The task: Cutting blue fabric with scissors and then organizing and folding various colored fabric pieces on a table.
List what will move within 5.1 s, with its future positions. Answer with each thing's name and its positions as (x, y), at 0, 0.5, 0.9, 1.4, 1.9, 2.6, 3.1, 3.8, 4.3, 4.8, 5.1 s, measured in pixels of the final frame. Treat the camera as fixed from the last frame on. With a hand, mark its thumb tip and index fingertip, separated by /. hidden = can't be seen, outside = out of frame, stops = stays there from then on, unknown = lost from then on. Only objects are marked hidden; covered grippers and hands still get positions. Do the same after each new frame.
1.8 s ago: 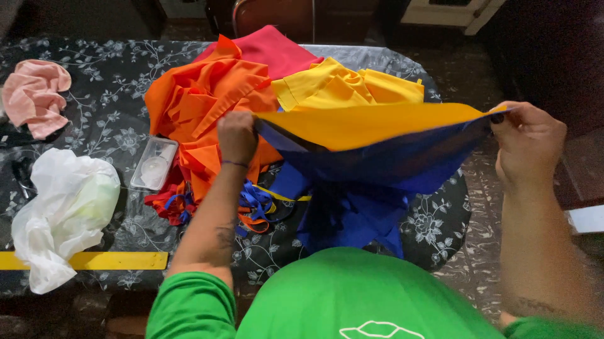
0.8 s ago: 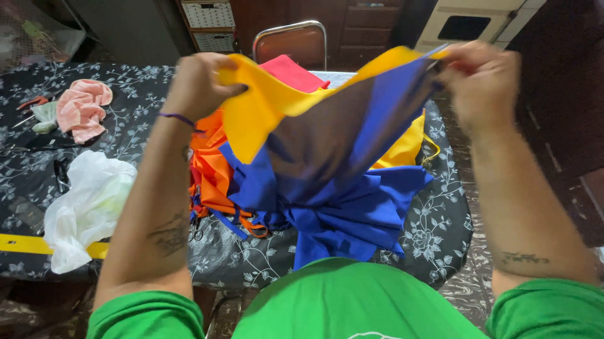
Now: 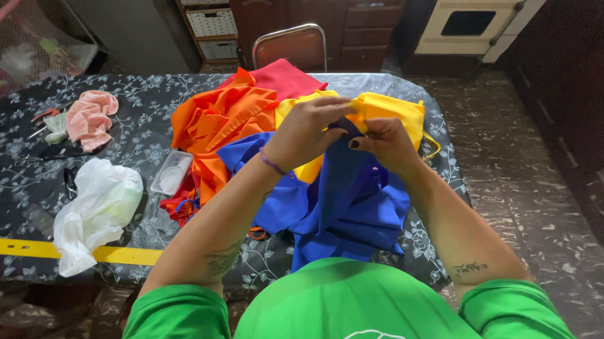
blue fabric piece: (326, 184) (325, 185) (303, 186) (284, 193) (281, 196) (298, 206) (301, 200) (306, 205) (310, 206) (303, 204) (289, 204)
large yellow fabric piece: (310, 118) (322, 116) (318, 125) (318, 133) (316, 133) (316, 136) (313, 134) (307, 139) (312, 140) (324, 134) (325, 136)
left hand: (342, 129)/(358, 107) (311, 133)/(320, 127) (261, 133)/(265, 131) (239, 143)/(242, 143) (247, 139)/(250, 138) (214, 185)/(220, 177) (194, 184)/(198, 173) (192, 186)/(193, 183) (184, 190)/(185, 187) (168, 193)/(163, 186) (148, 174)/(142, 169)
right hand: (342, 141)/(345, 133) (351, 146)/(349, 147) (374, 161)/(377, 153) (358, 193)/(364, 175) (327, 218)/(321, 212) (389, 175)/(399, 181) (412, 173)/(421, 164) (430, 167)/(434, 160) (442, 173)/(444, 160) (437, 161)/(441, 154) (428, 181)/(427, 158)

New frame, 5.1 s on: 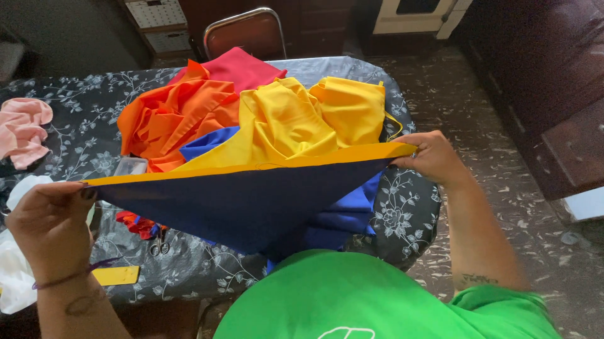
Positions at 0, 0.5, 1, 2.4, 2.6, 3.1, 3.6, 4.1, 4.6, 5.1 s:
blue fabric piece: (255, 202) (258, 199) (263, 192) (284, 208) (200, 175) (197, 86) (225, 177) (269, 209) (270, 204) (251, 180)
large yellow fabric piece: (285, 127) (264, 125) (255, 124) (278, 144) (277, 188) (277, 10) (285, 123) (279, 122) (274, 120) (279, 101)
left hand: (90, 188)/(81, 185) (96, 177)/(78, 164) (107, 173)/(88, 160) (153, 242)/(172, 223) (207, 288)/(223, 284) outside (172, 193)/(185, 186) (285, 195)/(269, 157) (266, 197)/(263, 183) (233, 144)/(229, 143)
right hand: (394, 163)/(390, 140) (405, 153)/(399, 147) (414, 138)/(407, 122) (393, 157)/(381, 162) (389, 258)/(380, 255) outside (352, 170)/(329, 166) (289, 179)/(274, 166) (285, 176)/(274, 162) (285, 154)/(296, 159)

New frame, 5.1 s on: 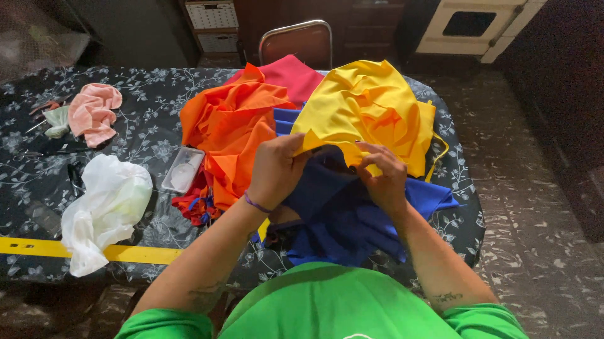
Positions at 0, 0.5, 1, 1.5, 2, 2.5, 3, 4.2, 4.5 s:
blue fabric piece: (321, 184) (289, 163) (269, 134) (223, 87) (225, 73) (217, 93) (273, 130) (317, 162) (326, 158)
large yellow fabric piece: (359, 113) (366, 103) (362, 97) (351, 93) outside outside outside (313, 132) (313, 132)
left hand: (313, 148)/(308, 147) (294, 99)/(303, 84) (255, 43)/(267, 26) outside unknown
right hand: (352, 163)/(363, 169) (340, 141)/(342, 130) (305, 107)/(310, 96) (317, 108)/(326, 95) (444, 11)/outside (466, 74)/(465, 78) (423, 110)/(421, 122) (375, 63)/(372, 71) (436, 55)/(438, 63)

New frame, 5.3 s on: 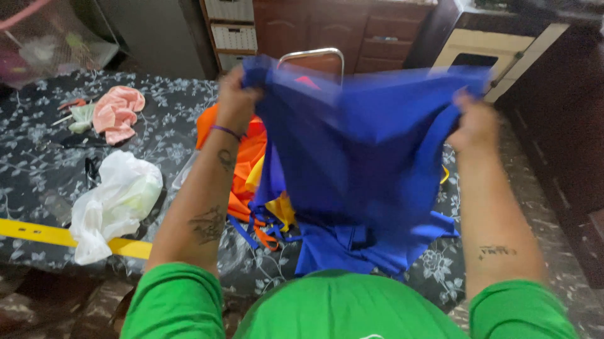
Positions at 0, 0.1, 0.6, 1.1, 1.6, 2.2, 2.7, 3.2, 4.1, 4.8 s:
blue fabric piece: (354, 151) (374, 105) (337, 171) (344, 185) (349, 181) (336, 205) (332, 215) (345, 192) (370, 170) (378, 217)
left hand: (269, 101)/(265, 93) (266, 70)/(256, 67) (251, 151)/(260, 148) (283, 175)/(263, 173) (261, 167)/(265, 170) (243, 222)/(257, 228) (258, 213)/(253, 213) (228, 157)/(228, 157) (363, 57)/(360, 58) (321, 234)/(336, 236)
right hand: (444, 97)/(454, 93) (488, 78)/(493, 75) (426, 174)/(416, 167) (412, 170)/(406, 175) (454, 168)/(452, 174) (423, 237)/(416, 237) (386, 226)/(399, 225) (460, 157)/(464, 149) (451, 109)/(448, 101) (454, 246)/(433, 253)

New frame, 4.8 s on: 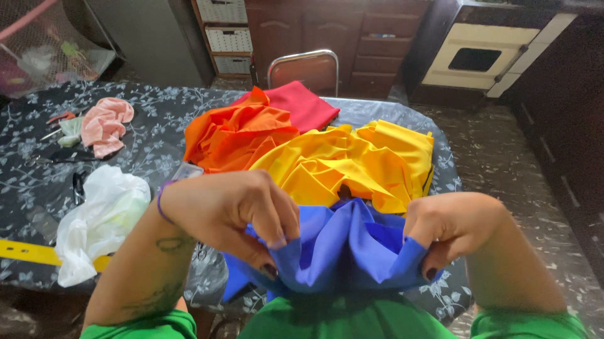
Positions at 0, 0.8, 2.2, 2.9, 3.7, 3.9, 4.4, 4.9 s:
blue fabric piece: (344, 250) (319, 160) (318, 203) (318, 215) (326, 229) (326, 230) (324, 238) (332, 235)
left hand: (273, 276)/(293, 276) (222, 36)/(219, 32) (256, 194)/(261, 185) (247, 170)/(251, 171) (254, 269)/(259, 265) (283, 255)/(283, 241) (312, 216)/(313, 208) (304, 220)/(306, 218)
right hand: (428, 279)/(409, 282) (440, 63)/(447, 67) (381, 188)/(376, 180) (363, 163)/(354, 157) (401, 244)/(394, 239) (399, 239)/(395, 232) (383, 198)/(382, 197) (433, 197)/(431, 200)

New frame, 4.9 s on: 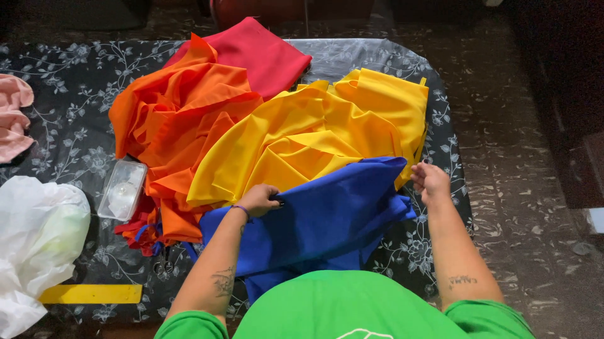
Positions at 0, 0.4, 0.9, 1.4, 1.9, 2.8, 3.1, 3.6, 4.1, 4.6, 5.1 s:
blue fabric piece: (311, 217) (323, 218) (338, 205) (330, 279) (351, 280) (299, 260) (287, 251) (332, 218) (321, 62) (284, 62) (284, 62)
left hand: (279, 204)/(281, 200) (308, 219)/(305, 214) (309, 211)/(316, 200) (286, 316)/(292, 310) outside/(306, 309) (269, 270)/(274, 264) (265, 263)/(269, 254) (232, 171)/(212, 134) (213, 204)/(214, 195) (213, 206)/(214, 199) (214, 202)/(211, 189)
right hand: (423, 159)/(420, 163) (378, 222)/(379, 221) (374, 227)/(369, 198) (367, 296)/(368, 281) (396, 269)/(388, 235) (332, 278)/(332, 243) (325, 284)/(315, 245) (347, 225)/(356, 208) (328, 72)/(340, 75) (288, 110)/(280, 103) (325, 206)/(326, 194)

